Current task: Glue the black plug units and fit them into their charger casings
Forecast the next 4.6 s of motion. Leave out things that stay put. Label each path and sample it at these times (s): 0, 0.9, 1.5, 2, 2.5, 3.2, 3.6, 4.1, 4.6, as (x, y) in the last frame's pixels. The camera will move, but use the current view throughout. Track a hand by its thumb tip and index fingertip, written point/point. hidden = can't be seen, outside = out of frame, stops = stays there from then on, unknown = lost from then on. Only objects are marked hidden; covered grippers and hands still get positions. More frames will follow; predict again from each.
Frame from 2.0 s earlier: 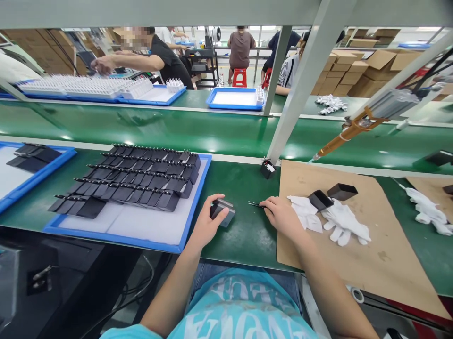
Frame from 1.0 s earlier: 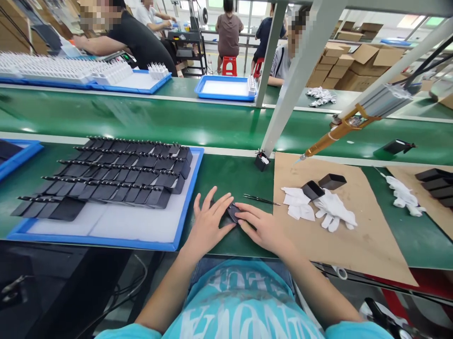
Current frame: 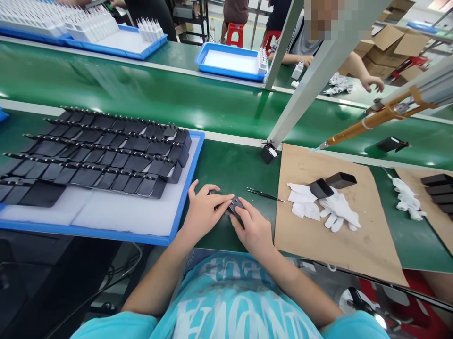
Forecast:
closed black charger: (214, 193) (202, 200) (206, 200) (206, 200) (209, 199) (213, 197) (199, 218) (96, 215) (75, 206)
closed black charger: (235, 206) (244, 230) (251, 224) (243, 226) (246, 212) (216, 206) (209, 207) (117, 207) (99, 203)
left hand: (229, 200)/(234, 199) (211, 194)/(215, 185) (260, 249)/(252, 210) (255, 234)/(248, 209) (237, 219)/(224, 196) (224, 208)/(216, 182) (192, 211)/(204, 188) (119, 215)/(106, 191) (115, 204)/(89, 187)
right hand: (234, 215)/(232, 207) (251, 243)/(247, 232) (262, 219)/(255, 211) (246, 223)/(235, 220) (251, 213)/(254, 209) (226, 208)/(219, 203) (243, 212)/(236, 210) (242, 217)/(236, 212) (239, 217)/(235, 212)

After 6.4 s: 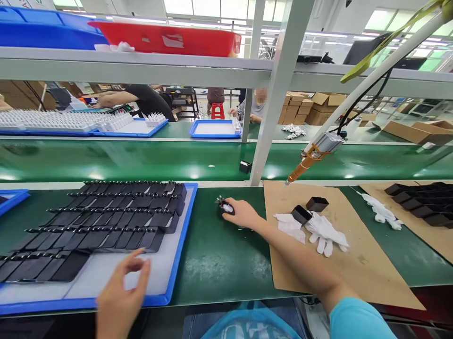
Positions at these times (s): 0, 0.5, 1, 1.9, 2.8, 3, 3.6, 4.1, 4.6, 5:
black charger casing with plug unit: (226, 206) (216, 220) (216, 220) (214, 226) (219, 236) (219, 237) (214, 250) (211, 247) (216, 250) (223, 246)
black charger casing with plug unit: (245, 167) (227, 167) (220, 178) (232, 232) (242, 212) stops
left hand: (146, 261)/(139, 251) (190, 254)/(197, 247) (187, 251)/(194, 245) (219, 237)/(205, 213) (223, 244)/(228, 225) (224, 245)/(223, 218) (221, 252)/(219, 241) (219, 246)/(212, 232) (223, 254)/(217, 242) (230, 250)/(224, 236)
right hand: (225, 215)/(224, 203) (229, 172)/(230, 165) (227, 177)/(225, 175) (240, 227)/(227, 231) (307, 174)/(320, 158) (303, 177)/(317, 165) (229, 242)/(219, 244) (214, 232)/(224, 235) (327, 165)/(337, 156) (295, 169)/(300, 161)

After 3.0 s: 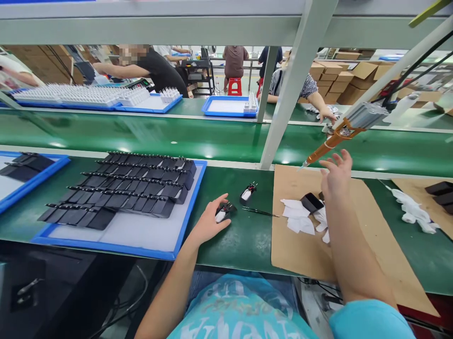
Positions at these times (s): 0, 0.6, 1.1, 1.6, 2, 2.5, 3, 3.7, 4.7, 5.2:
black charger casing with plug unit: (222, 213) (216, 224) (213, 221) (219, 224) (226, 222) (233, 227) (232, 232) (235, 230) (224, 225) (229, 215)
gold glue dispenser: (334, 139) (334, 139) (334, 139) (334, 139) (331, 144) (304, 197) (300, 195) (291, 193) (302, 183) (315, 145)
left hand: (226, 221)/(227, 196) (223, 227)/(222, 217) (221, 221)/(216, 208) (225, 229)/(221, 217) (232, 226)/(228, 213) (237, 231)/(234, 220) (238, 236)/(236, 224) (239, 237)/(238, 224) (228, 230)/(226, 216) (234, 218)/(232, 207)
right hand: (321, 163)/(341, 150) (231, 218)/(221, 219) (218, 208)/(227, 212) (354, 150)/(370, 141) (312, 153)/(320, 144) (285, 212)/(270, 193) (283, 211)/(271, 201) (280, 211)/(265, 193) (295, 198)/(292, 184) (297, 190)/(321, 178)

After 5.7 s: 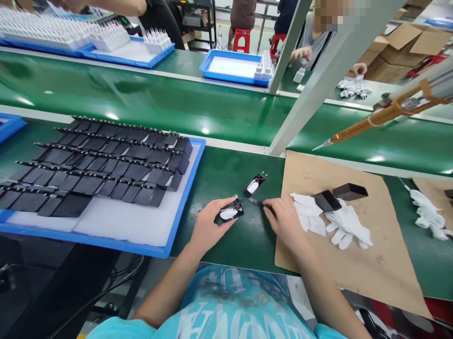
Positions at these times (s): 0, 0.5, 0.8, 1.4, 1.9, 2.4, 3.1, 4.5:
black charger casing with plug unit: (229, 212) (236, 217) (236, 219) (236, 220) (235, 220) (231, 216) (231, 223) (236, 231)
black tweezers: (263, 204) (253, 221) (253, 224) (255, 223) (257, 221) (268, 208) stops
left hand: (235, 216)/(233, 202) (237, 219)/(243, 206) (237, 220)/(243, 207) (239, 222)/(243, 208) (239, 225)/(241, 210) (233, 217)/(242, 207) (235, 226)/(245, 216) (241, 223)/(240, 214)
right hand: (267, 208)/(263, 205) (253, 228)/(245, 223) (255, 231)/(244, 225) (258, 231)/(248, 226) (260, 229)/(250, 227) (272, 212)/(264, 207) stops

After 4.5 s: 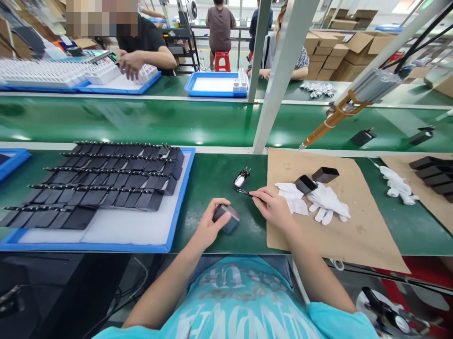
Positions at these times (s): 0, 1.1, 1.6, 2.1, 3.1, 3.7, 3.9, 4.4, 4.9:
black charger casing with plug unit: (226, 218) (99, 221) (91, 217) stops
black charger casing with plug unit: (241, 179) (241, 179) (241, 179) (242, 178) (228, 208) (225, 212) (225, 213) (228, 210) (229, 211)
black tweezers: (251, 195) (248, 198) (269, 189) (267, 195) stops
gold glue dispenser: (333, 120) (333, 120) (333, 120) (333, 120) (302, 169) (288, 174) (286, 175) (280, 173) (278, 174)
left hand: (230, 211)/(230, 204) (108, 220)/(93, 209) (115, 209)/(84, 196) (248, 190)/(240, 161) (234, 214)/(231, 199) (232, 215)/(224, 206) (231, 216)/(224, 208) (235, 213)/(228, 205) (237, 212)/(230, 203)
right hand: (255, 198)/(250, 195) (255, 201)/(249, 198) (274, 187)/(270, 183) (317, 130)/(346, 110) (270, 176)/(271, 156) (271, 184)/(262, 173) (271, 184)/(262, 176) (266, 189)/(257, 169) (272, 195)/(256, 176)

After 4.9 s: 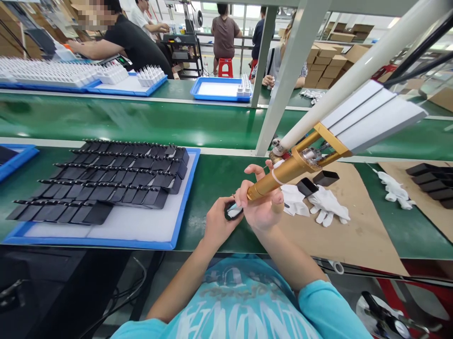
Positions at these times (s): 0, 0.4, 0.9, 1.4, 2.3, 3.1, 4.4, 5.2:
black charger casing with plug unit: (233, 210) (226, 203) (226, 200) (228, 201) (231, 204) (231, 205) (220, 209) (220, 208)
black charger casing with plug unit: (335, 141) (335, 141) (335, 141) (335, 141) (335, 141) (335, 141) (167, 128) (224, 134)
black tweezers: (270, 195) (270, 195) (270, 195) (255, 197) (249, 203) (250, 203) hidden (249, 180)
gold glue dispenser: (289, 169) (304, 161) (312, 123) stops
left hand: (240, 211)/(234, 202) (234, 207)/(226, 198) (235, 204)/(226, 194) (236, 206)/(230, 194) (238, 209)/(234, 197) (238, 210)/(235, 198) (221, 214)/(221, 199) (220, 213)/(221, 199)
right hand: (280, 191)/(263, 175) (278, 171)/(291, 161) (287, 176)/(300, 161) (257, 200)/(251, 194) (247, 210)/(239, 205) (248, 210)/(241, 207) (170, 136)/(173, 127) (227, 140)/(225, 134)

